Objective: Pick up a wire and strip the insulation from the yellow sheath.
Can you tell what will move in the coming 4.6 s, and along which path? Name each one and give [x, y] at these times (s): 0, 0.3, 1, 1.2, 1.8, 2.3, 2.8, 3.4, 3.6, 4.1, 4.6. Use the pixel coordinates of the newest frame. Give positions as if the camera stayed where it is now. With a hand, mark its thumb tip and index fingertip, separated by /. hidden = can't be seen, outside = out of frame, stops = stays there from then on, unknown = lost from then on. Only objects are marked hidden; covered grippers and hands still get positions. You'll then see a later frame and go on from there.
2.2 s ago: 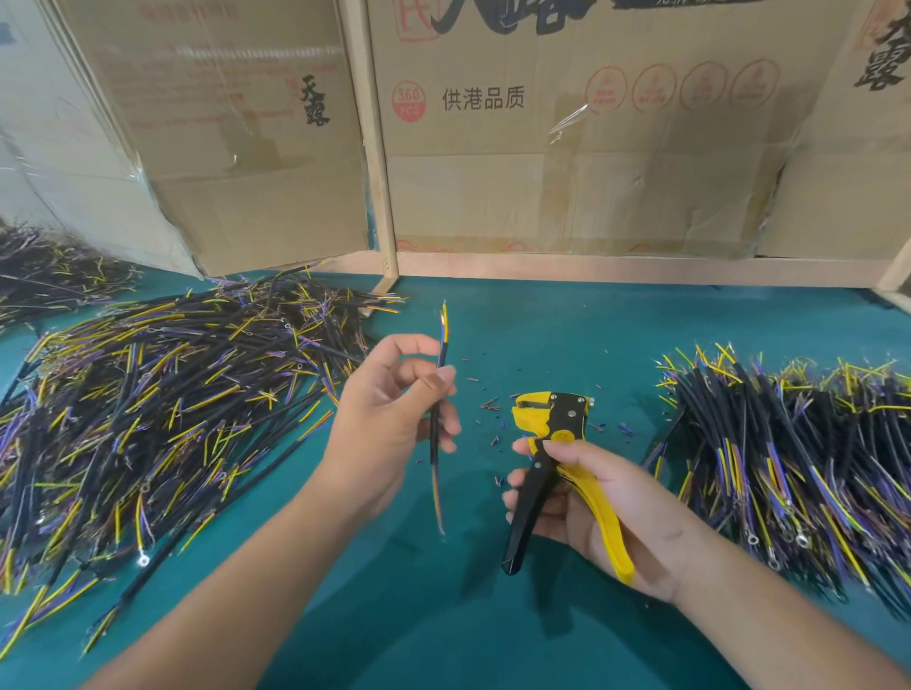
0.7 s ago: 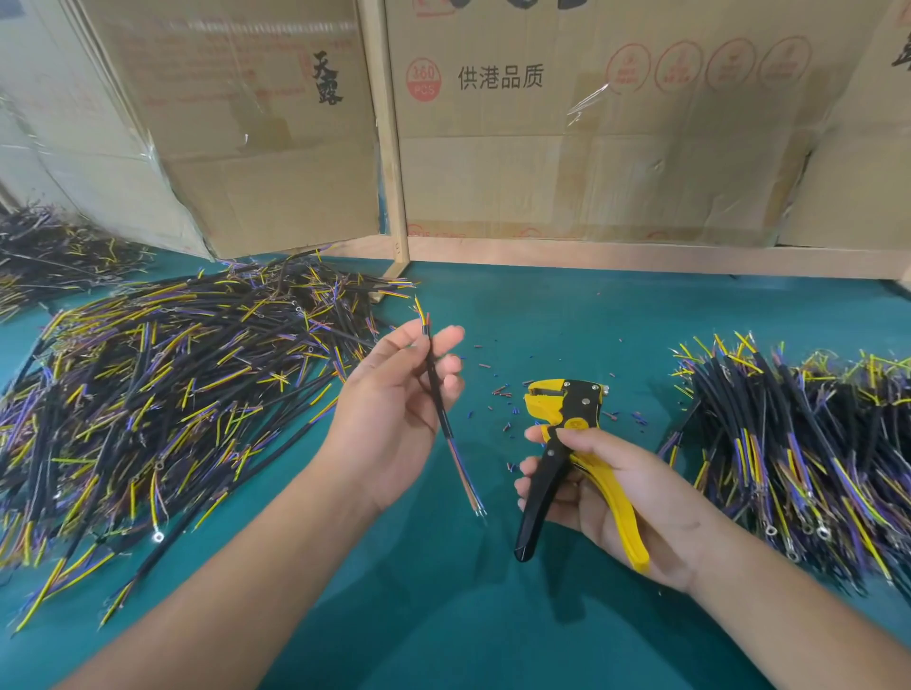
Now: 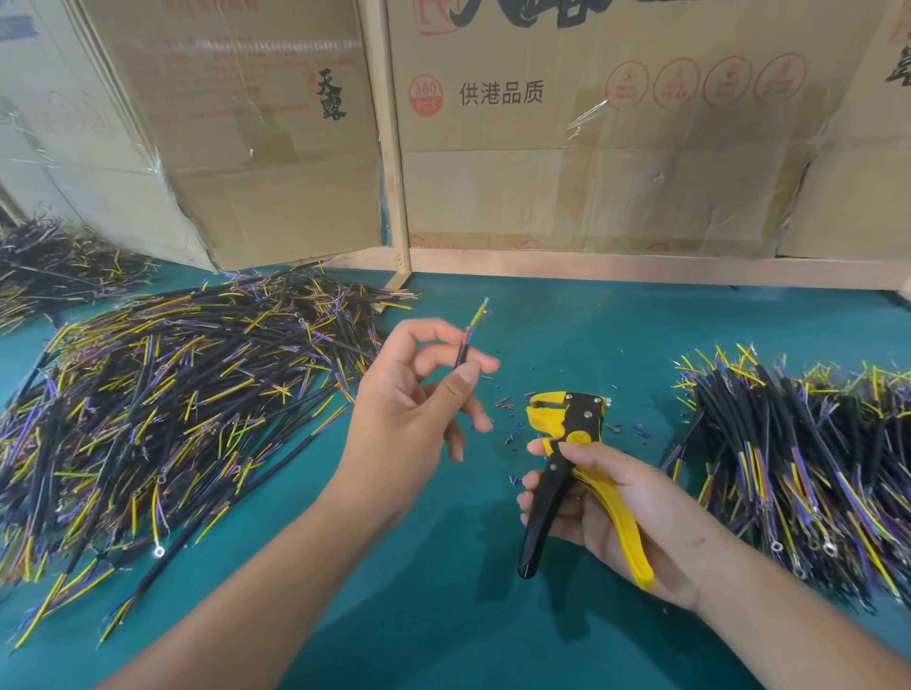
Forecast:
yellow and black wire stripper: [576, 444] [576, 446] [583, 448] [576, 458] [573, 457] [573, 461] [573, 461] [581, 459] [582, 461] [584, 466] [601, 455]
black-sleeved wire with yellow lead: [448, 391] [454, 394] [437, 417] [433, 417] [430, 409] [435, 408] [441, 411] [441, 436] [440, 434] [442, 431] [447, 426]
left hand: [471, 362]/[460, 345] [472, 366]/[468, 348] [474, 394]/[494, 383] [483, 388]/[487, 391] [489, 381]/[481, 398] [486, 373]/[477, 397] [492, 382]/[501, 405] [472, 393]/[489, 402] [470, 392]/[486, 397] [471, 394]/[491, 392] [483, 393]/[502, 376]
right hand: [555, 447]/[516, 449] [556, 448]/[515, 451] [547, 475]/[515, 475] [541, 484]/[505, 485] [538, 477]/[503, 482] [536, 480]/[499, 486] [536, 476]/[499, 485] [543, 476]/[508, 483] [543, 481]/[510, 485] [545, 481]/[519, 505] [552, 448]/[562, 505]

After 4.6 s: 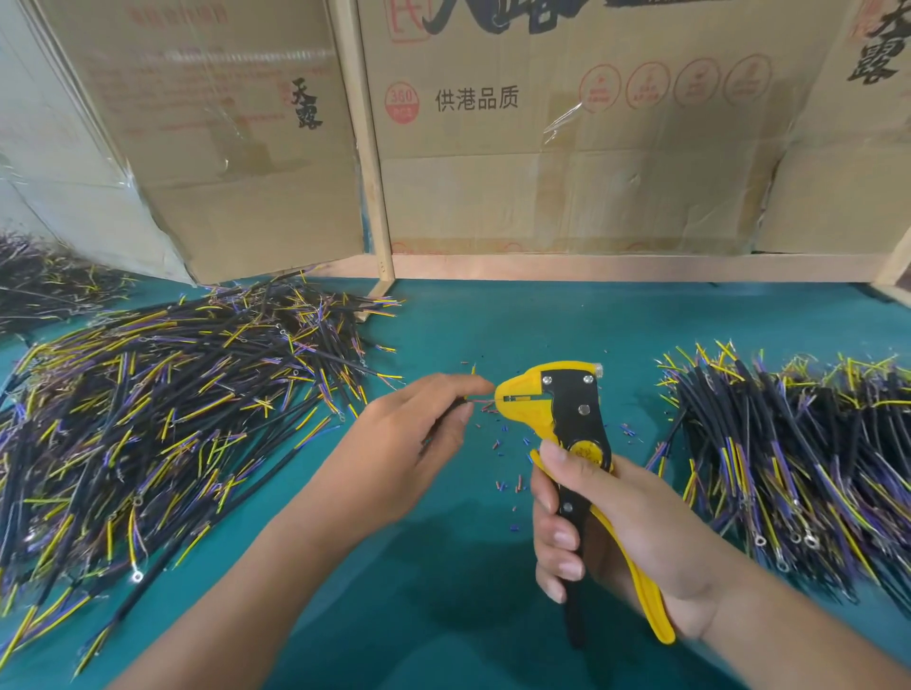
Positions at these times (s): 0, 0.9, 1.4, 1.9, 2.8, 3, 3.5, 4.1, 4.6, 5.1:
yellow and black wire stripper: [582, 458] [573, 454] [571, 458] [571, 467] [576, 469] [576, 467] [575, 464] [575, 466] [589, 455] [599, 434]
black-sleeved wire with yellow lead: [430, 434] [427, 433] [427, 438] [428, 441] [430, 442] [420, 445] [406, 438] [411, 437] [417, 444] [386, 413]
left hand: [465, 399]/[484, 381] [455, 411]/[472, 390] [458, 413]/[482, 394] [457, 417]/[493, 398] [475, 411]/[505, 386] [474, 406]/[491, 405] [461, 406]/[465, 409] [462, 400]/[470, 405] [470, 404]/[472, 412] [438, 381]/[451, 381]
right hand: [533, 453]/[546, 510] [535, 463]/[521, 494] [534, 474]/[517, 500] [533, 486]/[522, 513] [524, 474]/[539, 524] [529, 476]/[541, 525] [531, 471]/[536, 518] [534, 474]/[534, 520] [542, 453]/[569, 512] [565, 438]/[553, 469]

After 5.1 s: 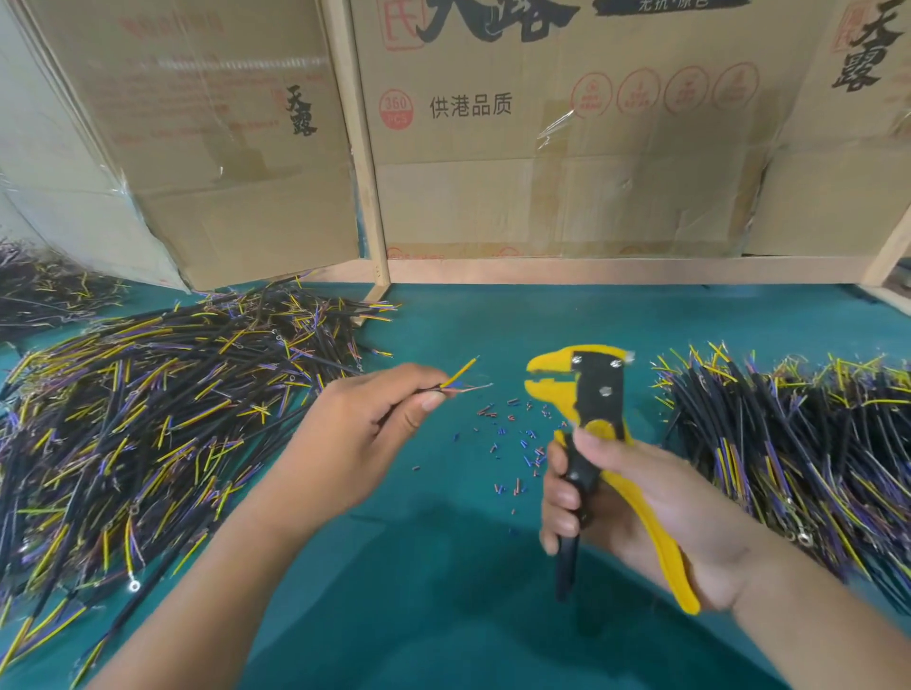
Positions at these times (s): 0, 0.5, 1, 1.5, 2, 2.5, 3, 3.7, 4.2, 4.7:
yellow and black wire stripper: [596, 437] [576, 460] [571, 468] [571, 470] [566, 467] [565, 461] [565, 462] [564, 461] [566, 460] [564, 467]
black-sleeved wire with yellow lead: [384, 418] [397, 426] [412, 436] [413, 445] [419, 443] stops
left hand: [436, 386]/[449, 386] [449, 397]/[468, 397] [464, 407]/[486, 406] [466, 410]/[480, 420] [471, 416]/[483, 417] [471, 422]/[488, 408] [468, 420]/[477, 417] [469, 422]/[469, 424] [486, 424]/[452, 443] [465, 449]/[463, 440]
right hand: [563, 441]/[551, 472] [541, 474]/[531, 503] [536, 489]/[524, 511] [535, 490]/[523, 513] [530, 488]/[519, 511] [530, 477]/[521, 502] [530, 478]/[521, 501] [530, 475]/[521, 500] [530, 475]/[520, 502] [531, 485]/[520, 507]

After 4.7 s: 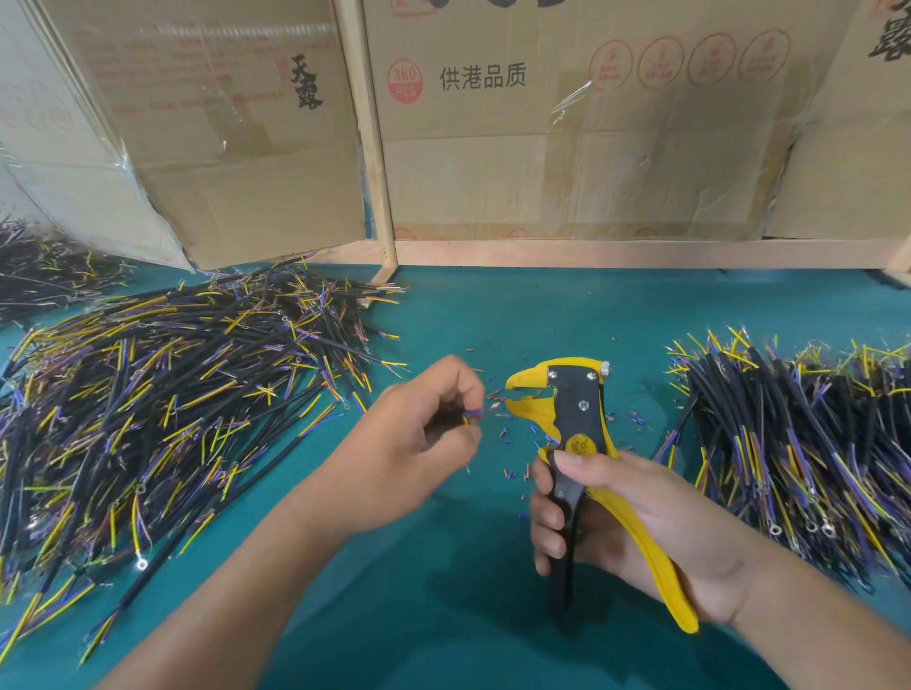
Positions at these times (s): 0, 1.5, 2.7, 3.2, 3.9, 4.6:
yellow and black wire stripper: [579, 451] [581, 450] [588, 461] [591, 460] [707, 372] [603, 429]
black-sleeved wire with yellow lead: [433, 424] [429, 409] [442, 421] [436, 417] [316, 364] [401, 399]
left hand: [476, 431]/[474, 422] [468, 389]/[480, 392] [491, 404]/[489, 410] [489, 404]/[486, 411] [369, 335]/[364, 348] [455, 397]/[434, 395]
right hand: [545, 468]/[533, 491] [546, 467]/[533, 491] [540, 456]/[549, 516] [545, 449]/[563, 517] [662, 352]/[666, 429] [564, 421]/[553, 464]

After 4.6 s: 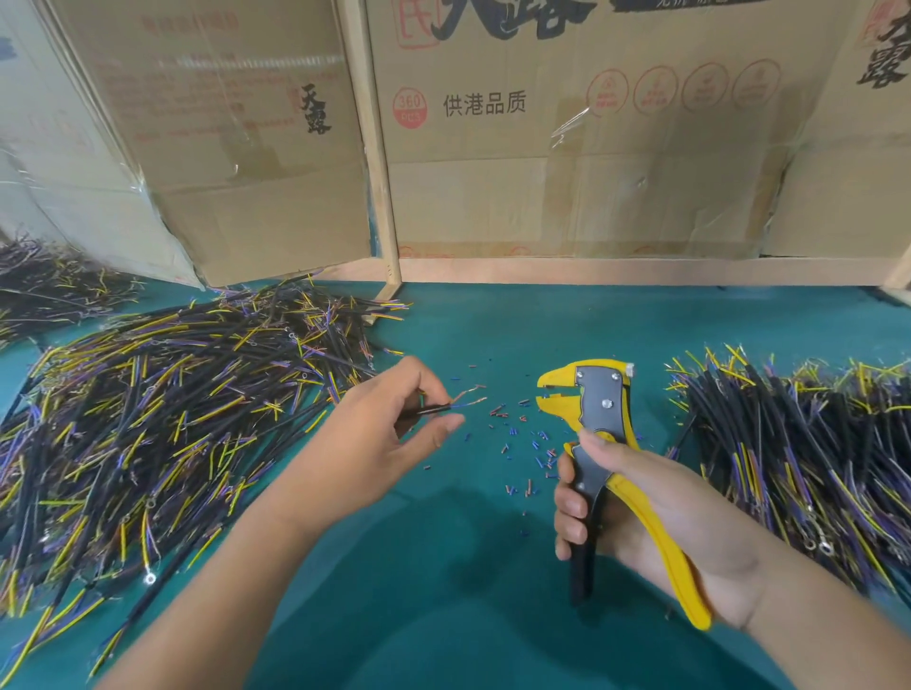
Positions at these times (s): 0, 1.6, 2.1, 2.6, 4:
yellow and black wire stripper: [602, 447] [598, 476] [587, 468] stops
black-sleeved wire with yellow lead: [406, 417] [422, 431] [412, 419] [423, 475] [841, 405]
left hand: [458, 414]/[437, 413] [477, 416]/[466, 410] [469, 400]/[461, 405] [454, 391]/[475, 408] [697, 311]/[658, 348]
right hand: [564, 439]/[554, 481] [553, 472]/[562, 532] [550, 452]/[543, 514] [534, 411]/[514, 488] [545, 453]/[527, 496]

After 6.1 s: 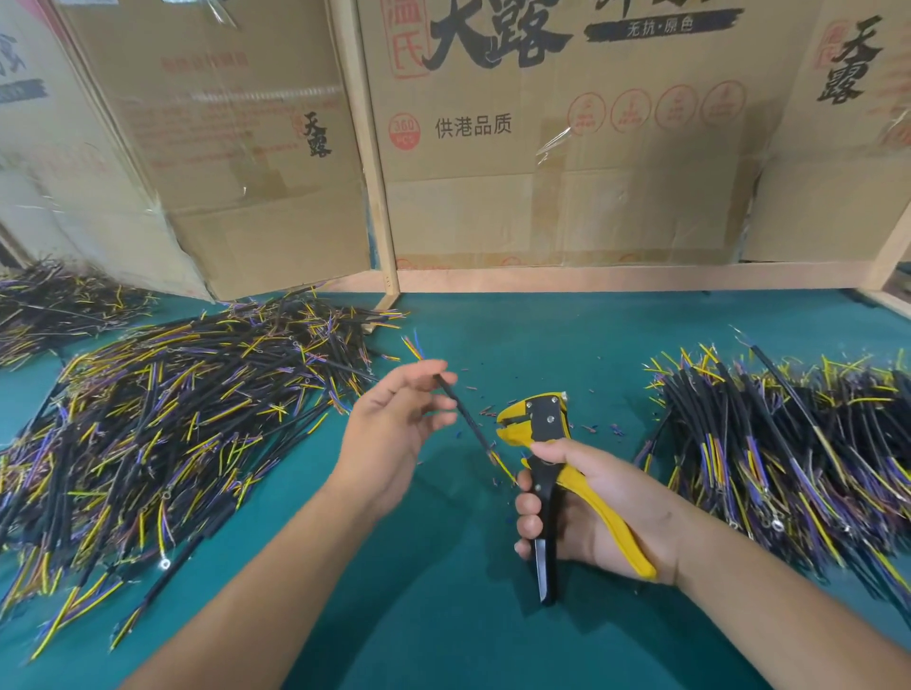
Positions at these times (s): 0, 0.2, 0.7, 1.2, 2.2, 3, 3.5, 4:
yellow and black wire stripper: [548, 455] [551, 454] [550, 453] [550, 454] [561, 436] [589, 430] [576, 433] [576, 434]
black-sleeved wire with yellow lead: [460, 408] [428, 410] [413, 391] [423, 434] [440, 424] [485, 462] [452, 449] [449, 453]
left hand: [432, 400]/[444, 377] [418, 410]/[417, 386] [430, 372]/[438, 380] [443, 377]/[445, 366] [474, 403]/[495, 409] [519, 455]/[520, 454] [494, 446]/[501, 448] [494, 448]/[496, 453]
right hand: [521, 453]/[523, 491] [520, 456]/[520, 492] [523, 454]/[519, 493] [523, 452]/[515, 491] [535, 429]/[519, 457] [539, 431]/[538, 458] [525, 448]/[526, 463] [528, 450]/[528, 465]

